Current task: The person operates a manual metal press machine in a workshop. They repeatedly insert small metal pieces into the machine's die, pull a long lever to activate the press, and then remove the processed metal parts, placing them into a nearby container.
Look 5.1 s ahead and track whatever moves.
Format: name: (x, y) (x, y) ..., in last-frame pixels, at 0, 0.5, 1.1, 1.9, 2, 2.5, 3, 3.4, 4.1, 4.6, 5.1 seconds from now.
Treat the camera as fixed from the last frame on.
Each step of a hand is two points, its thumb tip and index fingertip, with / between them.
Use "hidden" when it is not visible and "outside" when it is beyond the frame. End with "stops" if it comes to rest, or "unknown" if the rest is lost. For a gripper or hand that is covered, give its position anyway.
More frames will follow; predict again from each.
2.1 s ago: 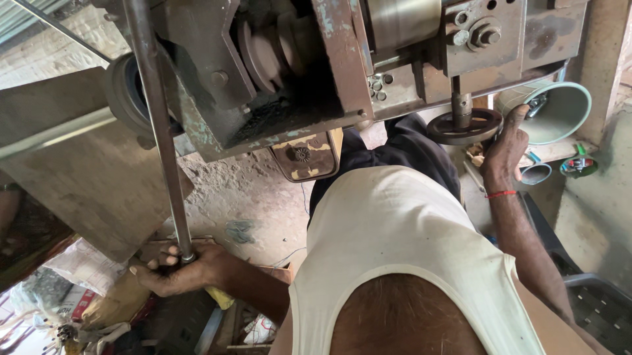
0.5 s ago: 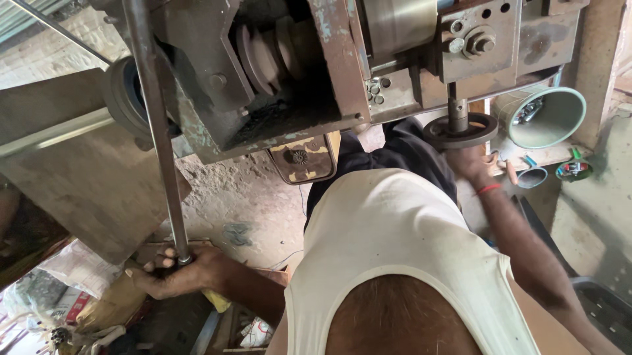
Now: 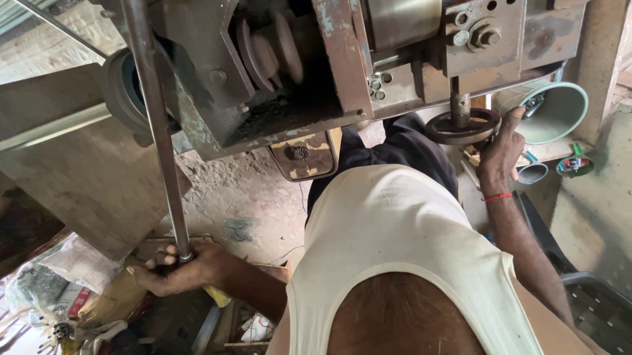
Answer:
left hand: (139, 282)/(135, 263) (138, 278)/(144, 263) (169, 249)/(138, 266) (158, 260)/(133, 271) (159, 250)/(132, 268) (148, 270)/(131, 264) (158, 258)/(134, 267) (163, 252)/(135, 262) (152, 270)/(134, 262) (147, 281)/(135, 265) (163, 255)/(138, 262)
right hand: (521, 112)/(480, 120) (475, 127)/(461, 147) (435, 143)/(437, 139) (443, 142)/(437, 143) (474, 132)/(456, 134) (522, 109)/(482, 115) (452, 132)/(445, 137) (464, 149)/(458, 152) (472, 139)/(466, 135) (519, 111)/(478, 117) (526, 107)/(480, 119)

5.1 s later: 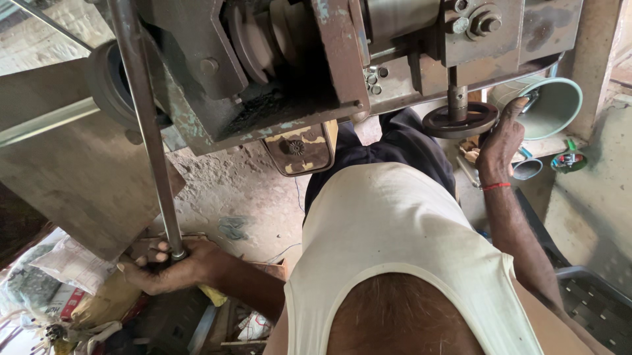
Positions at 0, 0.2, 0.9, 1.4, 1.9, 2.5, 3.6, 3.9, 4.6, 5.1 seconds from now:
left hand: (155, 252)/(128, 259) (157, 247)/(128, 261) (160, 263)/(137, 260) (167, 248)/(129, 264) (127, 272)/(135, 261) (129, 277)/(129, 262) (156, 253)/(126, 263) (165, 242)/(126, 268) (133, 275)/(131, 258) (141, 276)/(130, 262)
right hand: (527, 100)/(480, 113) (480, 118)/(464, 136) (443, 128)/(440, 128) (469, 126)/(464, 115) (517, 105)/(477, 111) (508, 104)/(476, 121) (443, 144)/(438, 132) (440, 137)/(439, 136) (528, 103)/(484, 109) (427, 137)/(429, 128)

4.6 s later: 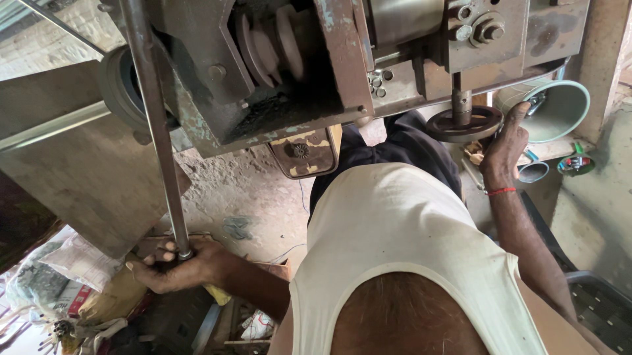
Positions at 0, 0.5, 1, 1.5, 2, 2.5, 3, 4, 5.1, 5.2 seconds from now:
left hand: (138, 276)/(136, 259) (146, 277)/(135, 263) (161, 260)/(139, 266) (138, 279)/(135, 264) (153, 265)/(132, 263) (151, 270)/(138, 260) (180, 243)/(142, 261) (138, 270)/(139, 262) (157, 272)/(133, 259) (166, 256)/(138, 264)
right hand: (530, 106)/(487, 111) (429, 139)/(432, 130) (445, 143)/(437, 132) (463, 144)/(457, 132) (514, 111)/(477, 116) (521, 106)/(484, 116) (477, 130)/(474, 133) (441, 138)/(438, 140) (436, 130)/(440, 133) (467, 124)/(465, 125)

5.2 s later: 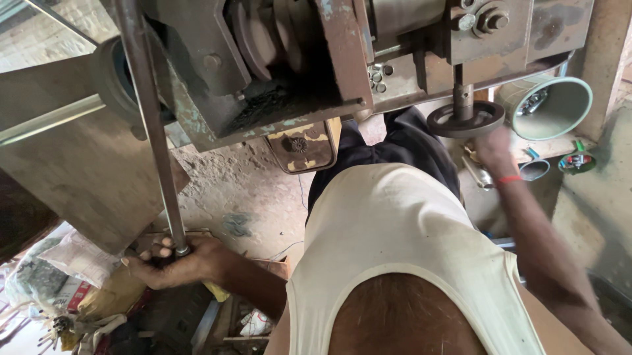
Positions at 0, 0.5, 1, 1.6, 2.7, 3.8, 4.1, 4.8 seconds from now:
left hand: (163, 252)/(134, 260) (171, 241)/(142, 260) (132, 271)/(137, 260) (161, 262)/(135, 256) (147, 271)/(147, 258) (132, 269)/(144, 257) (133, 274)/(142, 259) (149, 268)/(130, 260)
right hand: (470, 120)/(468, 122) (458, 128)/(462, 123) (453, 127)/(453, 121) (536, 101)/(491, 110) (456, 131)/(451, 125) (531, 102)/(487, 106) (532, 98)/(487, 106) (476, 139)/(469, 135)

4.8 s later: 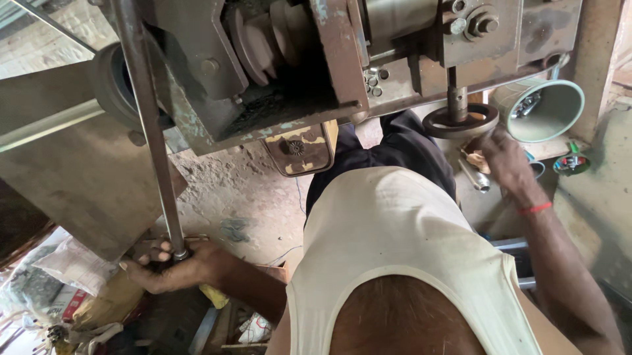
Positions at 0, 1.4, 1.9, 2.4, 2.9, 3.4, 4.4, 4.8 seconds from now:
left hand: (150, 268)/(130, 259) (138, 275)/(136, 257) (135, 272)/(140, 255) (200, 251)/(138, 260) (131, 268)/(141, 261) (164, 271)/(133, 261) (149, 273)/(133, 262) (159, 252)/(141, 265)
right hand: (473, 141)/(467, 137) (528, 105)/(486, 113) (484, 120)/(464, 134) (453, 150)/(448, 147) (439, 151)/(436, 143) (471, 130)/(461, 128) (434, 134)/(438, 137) (438, 151)/(432, 146)

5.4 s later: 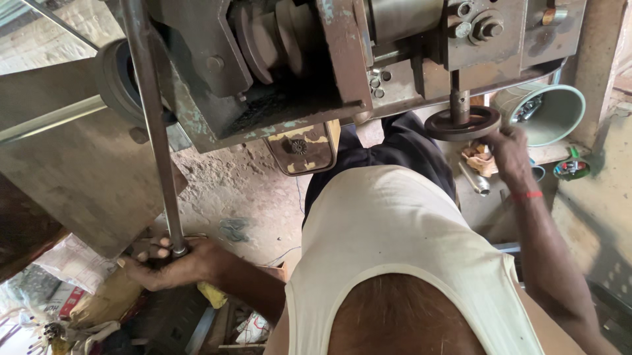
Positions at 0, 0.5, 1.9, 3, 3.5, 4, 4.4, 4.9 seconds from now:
left hand: (127, 269)/(138, 259) (135, 272)/(131, 256) (179, 230)/(143, 259) (129, 272)/(133, 254) (158, 260)/(131, 256) (163, 255)/(127, 260) (173, 250)/(139, 259) (160, 243)/(129, 256)
right hand: (476, 133)/(467, 129) (518, 112)/(479, 114) (461, 137)/(459, 128) (524, 110)/(481, 114) (512, 115)/(478, 124) (476, 140)/(466, 141) (452, 133)/(448, 123) (442, 135)/(444, 128)

